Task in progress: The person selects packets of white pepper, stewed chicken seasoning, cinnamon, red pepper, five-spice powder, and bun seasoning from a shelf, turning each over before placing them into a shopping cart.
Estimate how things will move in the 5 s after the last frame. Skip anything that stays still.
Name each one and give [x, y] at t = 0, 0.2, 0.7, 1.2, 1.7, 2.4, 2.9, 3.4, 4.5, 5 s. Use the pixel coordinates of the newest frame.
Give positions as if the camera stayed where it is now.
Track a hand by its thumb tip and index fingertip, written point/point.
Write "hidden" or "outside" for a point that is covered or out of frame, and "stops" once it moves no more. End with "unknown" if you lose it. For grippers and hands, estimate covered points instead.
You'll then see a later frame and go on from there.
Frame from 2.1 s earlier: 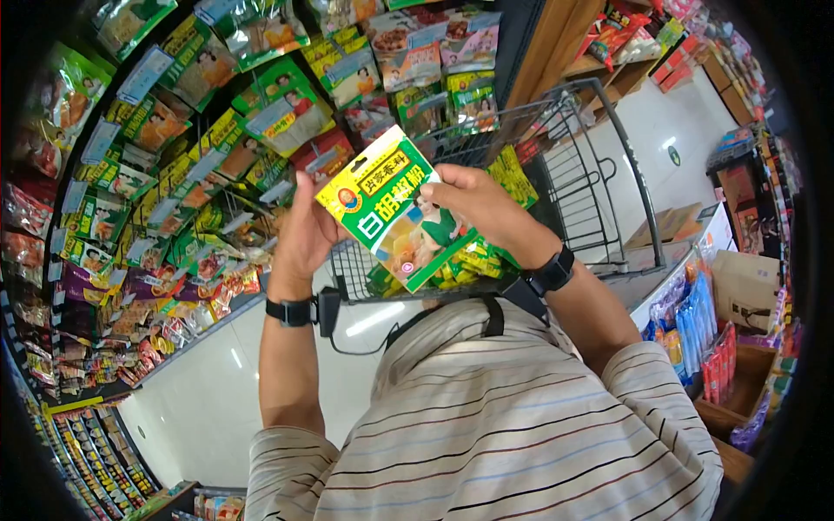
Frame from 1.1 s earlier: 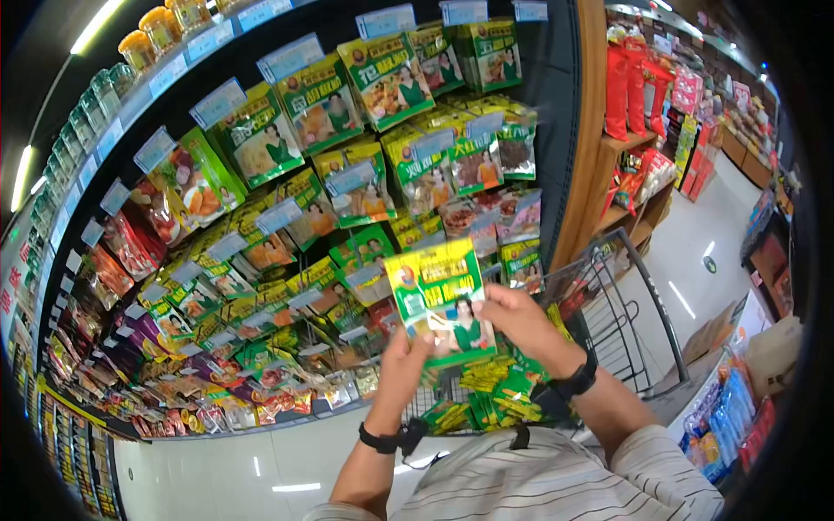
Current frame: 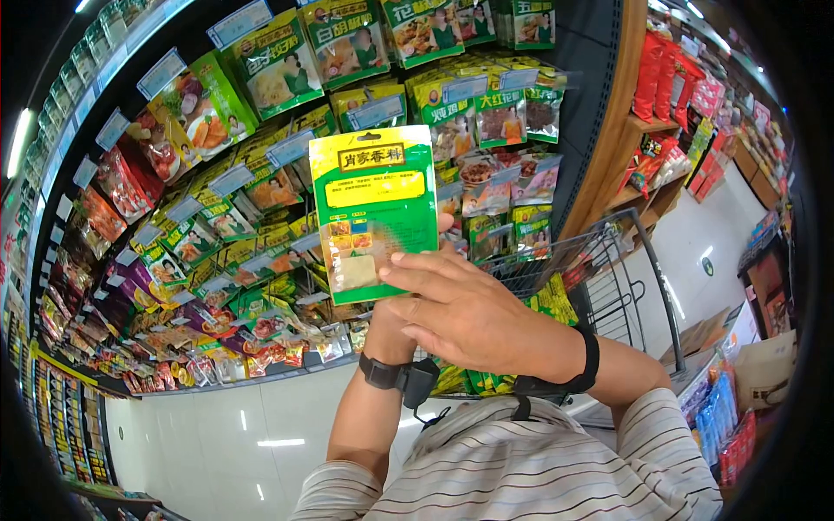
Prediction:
white pepper powder packet: [375, 214] [373, 211] [367, 206] [361, 202] [343, 184] [320, 106] [312, 95] [338, 50] [346, 46] [289, 62]
left hand: [397, 235]/[433, 215] [409, 249]/[443, 226] [393, 239]/[427, 219] [397, 238]/[426, 217] [357, 205]/[382, 192] [288, 135]/[302, 123] [286, 114]/[297, 111] [315, 68]/[326, 67] [330, 56]/[329, 63] [323, 81]/[309, 73]

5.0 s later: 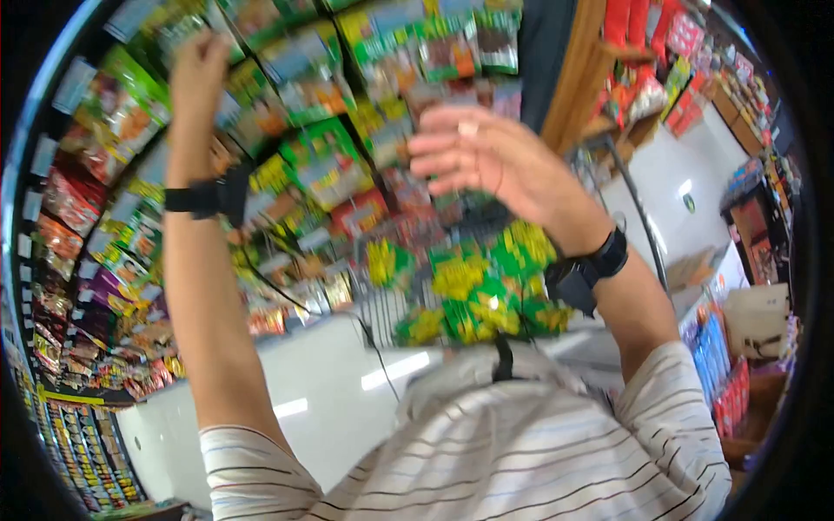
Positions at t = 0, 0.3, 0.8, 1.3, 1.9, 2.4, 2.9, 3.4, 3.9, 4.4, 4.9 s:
white pepper powder packet: [193, 29] hidden hidden hidden hidden hidden hidden hidden hidden outside outside
stewed chicken seasoning packet: hidden hidden hidden hidden hidden hidden hidden [536, 281] [521, 264] [493, 253] [459, 216]
left hand: [230, 39]/[219, 34] [351, 198]/[350, 194] [412, 313]/[406, 315] [462, 308]/[454, 308] [477, 307]/[473, 304] [483, 302]/[479, 306] [493, 294]/[489, 300] [508, 265]/[518, 269] [473, 249]/[468, 231] [436, 255]/[443, 255] [405, 235]/[415, 232]
right hand: [467, 125]/[430, 123] [518, 207]/[491, 208] [543, 252]/[523, 252] [596, 255]/[579, 251] [611, 256]/[596, 256] [608, 253]/[595, 254] [594, 260]/[583, 262] [536, 303]/[541, 267] [541, 249]/[528, 244] [524, 214]/[509, 214] [515, 205]/[502, 215]

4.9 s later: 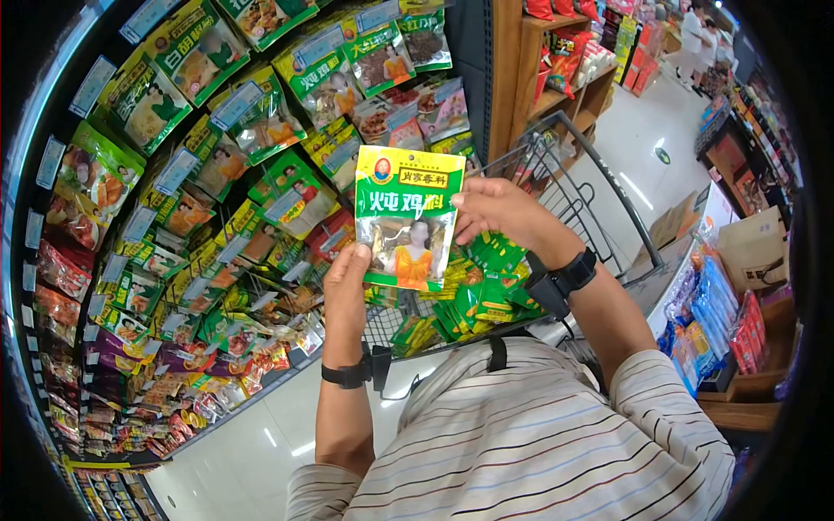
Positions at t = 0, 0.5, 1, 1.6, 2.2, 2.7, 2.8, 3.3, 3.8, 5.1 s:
stewed chicken seasoning packet: [408, 219] [408, 209] [408, 206] [405, 214] [377, 166] [342, 120] [342, 116] [334, 116] [332, 117] [330, 88]
left hand: [362, 248]/[374, 243] [363, 242]/[373, 236] [372, 247]/[381, 237] [375, 230]/[386, 222] [357, 172]/[352, 160] [318, 123]/[319, 118] [318, 118]/[318, 112] [311, 113]/[315, 110] [310, 116]/[312, 111] [312, 88]/[317, 92]
right hand: [456, 196]/[449, 208] [458, 184]/[450, 193] [454, 175]/[449, 190] [448, 180]/[437, 191] [447, 124]/[436, 140] [385, 57]/[378, 67] [374, 50]/[367, 59] [343, 37]/[347, 43] [345, 35]/[338, 42] [340, 13]/[330, 18]

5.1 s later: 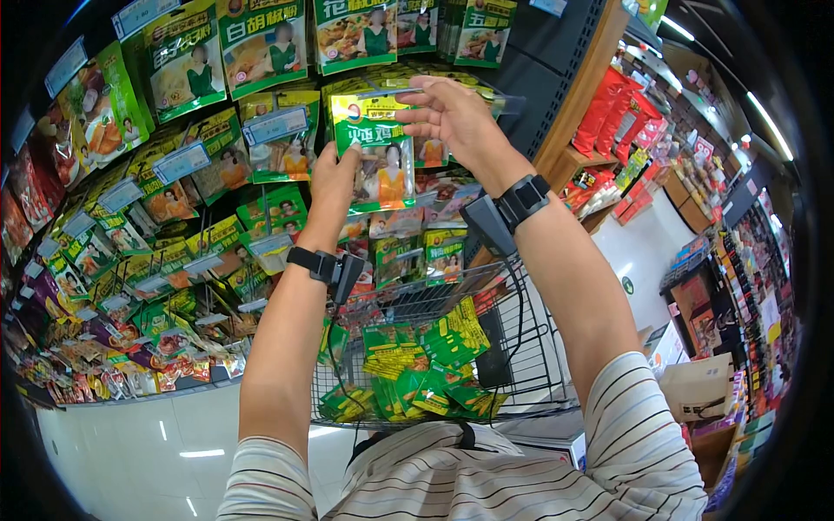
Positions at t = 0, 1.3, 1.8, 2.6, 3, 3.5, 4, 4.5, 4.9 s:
stewed chicken seasoning packet: [374, 152] [360, 139] hidden hidden hidden hidden hidden [361, 136] [361, 136]
Sichuan pepper powder packet: hidden hidden hidden [393, 341] [393, 341] [393, 339] [404, 343] [424, 351] [417, 333]
left hand: [357, 144]/[359, 148] [334, 146]/[317, 138] [371, 318]/[371, 320] [401, 365]/[403, 353] [402, 366]/[401, 357] [396, 359]/[391, 351] [400, 341]/[399, 338] [418, 305]/[425, 306] [388, 336]/[398, 336]
right hand: [430, 85]/[413, 81] [476, 273]/[459, 261] [488, 321]/[476, 320] [504, 350]/[495, 352] [510, 348]/[502, 350] [506, 347]/[498, 351] [500, 347]/[491, 350] [456, 335]/[449, 337] [458, 316]/[449, 317]

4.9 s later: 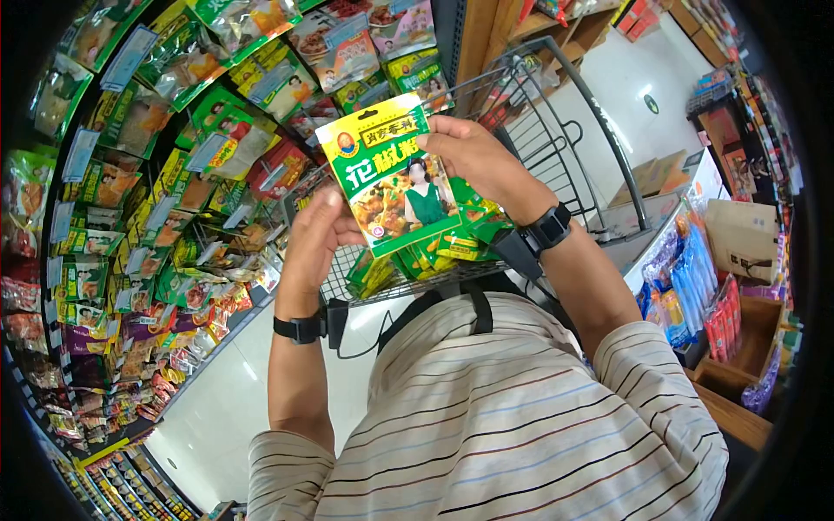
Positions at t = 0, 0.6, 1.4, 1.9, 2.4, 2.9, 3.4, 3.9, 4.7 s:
Sichuan pepper powder packet: [388, 176] [364, 179] [323, 170] [307, 196] [324, 166] [258, 50] [155, 26] [64, 76] [107, 50]
left hand: [335, 193]/[356, 188] [342, 222]/[351, 215] [299, 229]/[302, 201] [302, 266]/[302, 245] [329, 226]/[323, 196] [203, 111]/[221, 70] [68, 102]/[96, 60] unknown
right hand: [420, 140]/[411, 144] [402, 150]/[387, 155] [354, 177]/[335, 169] [348, 185]/[323, 184] [394, 138]/[365, 146] [337, 0]/[306, 25] outside unknown

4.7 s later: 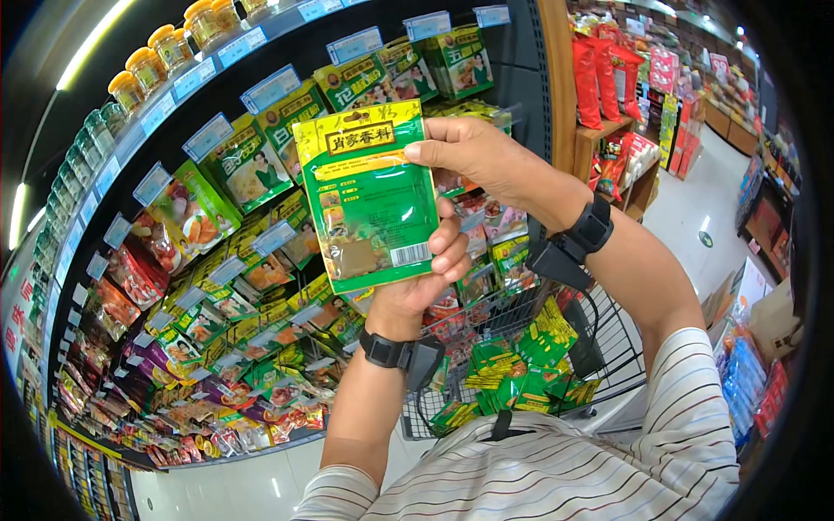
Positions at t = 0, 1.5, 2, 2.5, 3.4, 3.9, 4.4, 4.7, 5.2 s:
Sichuan pepper powder packet: [369, 197] [363, 160] [360, 151] [359, 134] [369, 96] [363, 100] hidden hidden hidden
left hand: [414, 211]/[449, 204] [341, 183]/[362, 178] [327, 164]/[333, 155] [333, 144]/[334, 141] [352, 103]/[350, 100] [350, 112]/[346, 111] unknown
right hand: [408, 147]/[398, 157] [390, 81]/[383, 91] [377, 35]/[371, 39] [385, 22]/[378, 30] [388, 15]/[380, 24] [398, 40]/[390, 53] unknown

